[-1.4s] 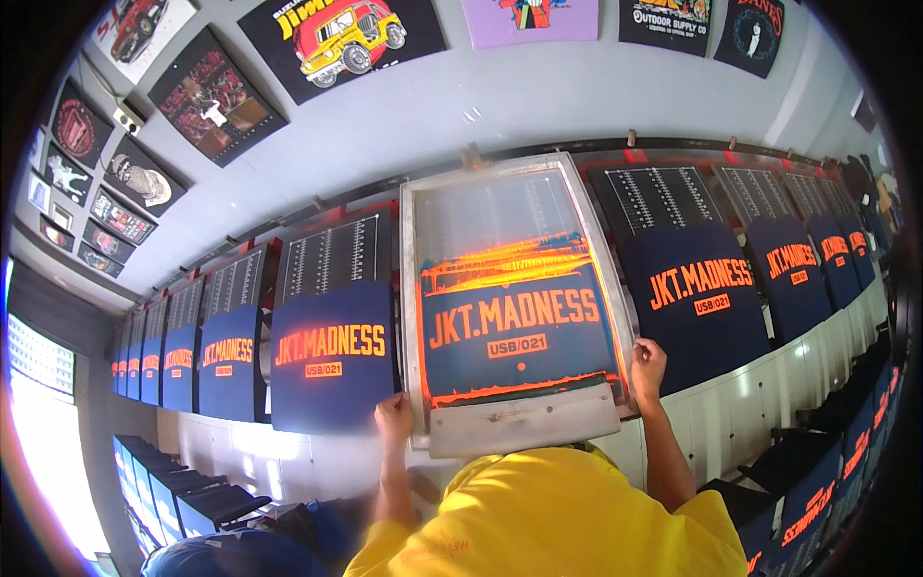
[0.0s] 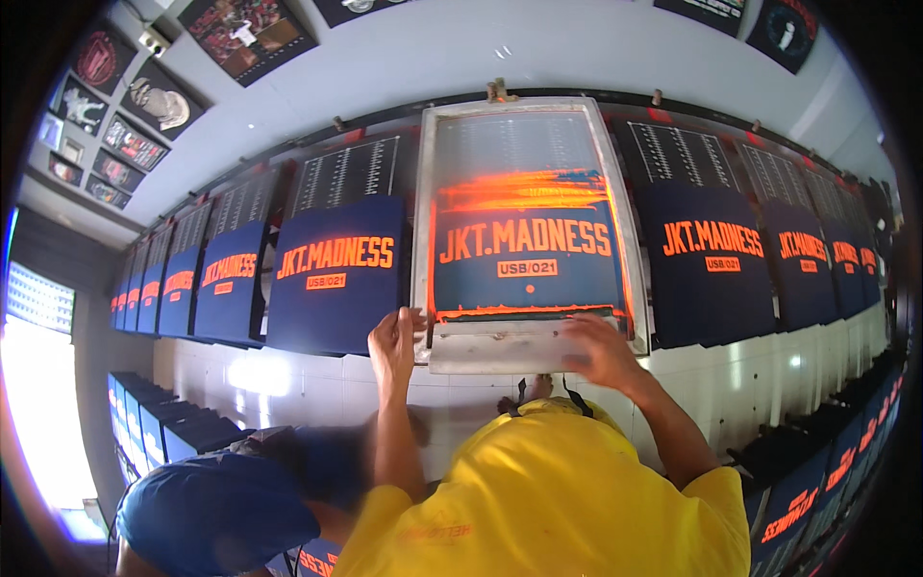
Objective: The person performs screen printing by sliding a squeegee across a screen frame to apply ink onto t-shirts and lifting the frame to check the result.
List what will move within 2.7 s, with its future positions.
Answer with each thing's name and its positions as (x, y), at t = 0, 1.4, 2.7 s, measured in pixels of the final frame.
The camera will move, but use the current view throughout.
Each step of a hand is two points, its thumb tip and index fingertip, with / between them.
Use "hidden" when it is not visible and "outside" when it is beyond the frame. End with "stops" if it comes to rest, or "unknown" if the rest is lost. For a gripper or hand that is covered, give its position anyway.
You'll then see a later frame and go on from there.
metal-framed printing screen: (525, 228) (543, 245) (534, 235)
wide aluminum squeegee: (519, 343) (541, 205) (547, 327)
left hand: (407, 308)/(418, 313) (549, 397)/(549, 418) (540, 377)/(537, 391)
right hand: (569, 362)/(566, 334) (575, 215)/(572, 195) (578, 336)/(575, 317)

